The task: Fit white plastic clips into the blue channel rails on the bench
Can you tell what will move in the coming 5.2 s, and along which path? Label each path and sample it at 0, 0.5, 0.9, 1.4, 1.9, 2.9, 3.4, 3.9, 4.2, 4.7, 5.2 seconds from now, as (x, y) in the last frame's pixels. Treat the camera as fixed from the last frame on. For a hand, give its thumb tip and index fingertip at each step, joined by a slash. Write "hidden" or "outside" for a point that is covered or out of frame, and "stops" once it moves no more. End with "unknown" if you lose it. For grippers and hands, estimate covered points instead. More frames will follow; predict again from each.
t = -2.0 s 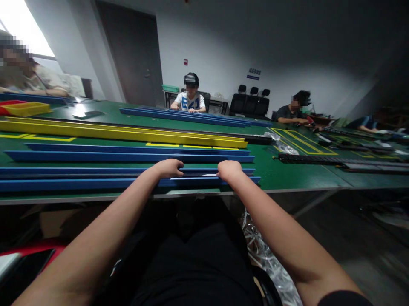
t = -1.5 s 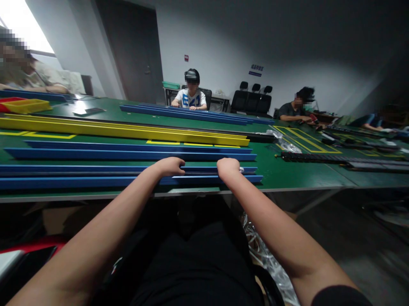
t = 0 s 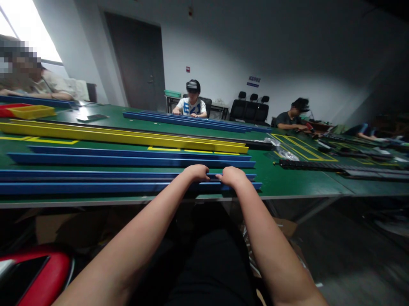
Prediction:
left hand: (209, 180)/(206, 178) (209, 179)/(206, 175) (209, 178)/(205, 176) (209, 179)/(205, 176) (209, 178)/(206, 176) (209, 178)/(206, 175) (210, 178)/(206, 176) (206, 180)/(202, 178) (192, 180)/(189, 178) (193, 179)/(191, 176) (205, 181)/(205, 177)
right hand: (216, 176)/(224, 178) (235, 163)/(233, 171) (235, 162)/(233, 170) (232, 163)/(230, 172) (232, 164)/(231, 172) (232, 163)/(231, 172) (224, 176)/(228, 180) (223, 176)/(233, 181) (225, 175)/(234, 179) (228, 179)/(235, 177) (229, 178)/(235, 177)

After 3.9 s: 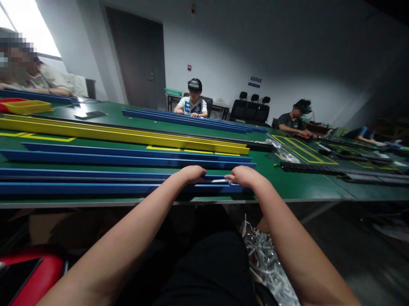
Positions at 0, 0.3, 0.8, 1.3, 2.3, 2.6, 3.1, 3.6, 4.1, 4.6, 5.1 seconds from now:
long blue channel rail: (129, 183) (128, 183) (127, 185) (130, 185) (129, 184) (127, 185) (123, 186) (117, 187) (119, 187) (124, 187) (126, 188)
thin white tape roll: (232, 182) (233, 182) (232, 181) (238, 181) (248, 182) (247, 181) (237, 181) stops
left hand: (206, 182)/(202, 179) (192, 182)/(189, 180) (193, 181)/(191, 177) (205, 183)/(205, 179) (207, 182)/(206, 178) (207, 182)/(205, 179) (194, 183)/(190, 181) (189, 182)/(188, 180) (202, 183)/(204, 180) (214, 184)/(216, 181) (216, 183)/(216, 179)
right hand: (223, 178)/(234, 183) (226, 177)/(236, 182) (229, 181)/(236, 179) (230, 180)/(236, 180) (245, 183)/(249, 184) (244, 182)/(247, 183) (232, 183)/(237, 182) (227, 183)/(232, 181) stops

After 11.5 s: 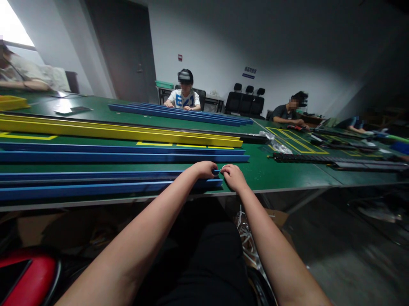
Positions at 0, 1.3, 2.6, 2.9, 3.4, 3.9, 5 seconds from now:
long blue channel rail: (112, 184) (113, 184) (101, 184) (100, 184) (105, 184) (102, 184) (95, 184)
left hand: (213, 177)/(217, 173) (212, 178)/(215, 175) (168, 179)/(177, 174) (175, 179)/(180, 175) (189, 177)/(188, 170) (195, 178)/(185, 172) (192, 175)/(182, 175)

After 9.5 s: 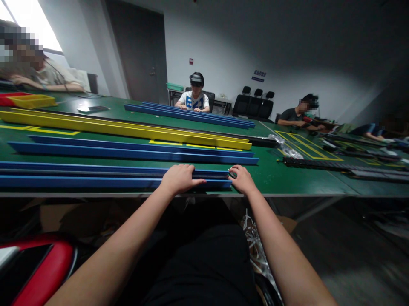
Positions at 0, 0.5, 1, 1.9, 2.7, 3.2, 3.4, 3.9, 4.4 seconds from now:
right hand: (227, 176)/(229, 173) (227, 177)/(229, 173) (228, 177)/(229, 172) (228, 176)/(229, 172) (231, 184)/(227, 172) (231, 184)/(227, 172) (231, 183)/(228, 174) (231, 180)/(228, 176) (212, 176)/(217, 181)

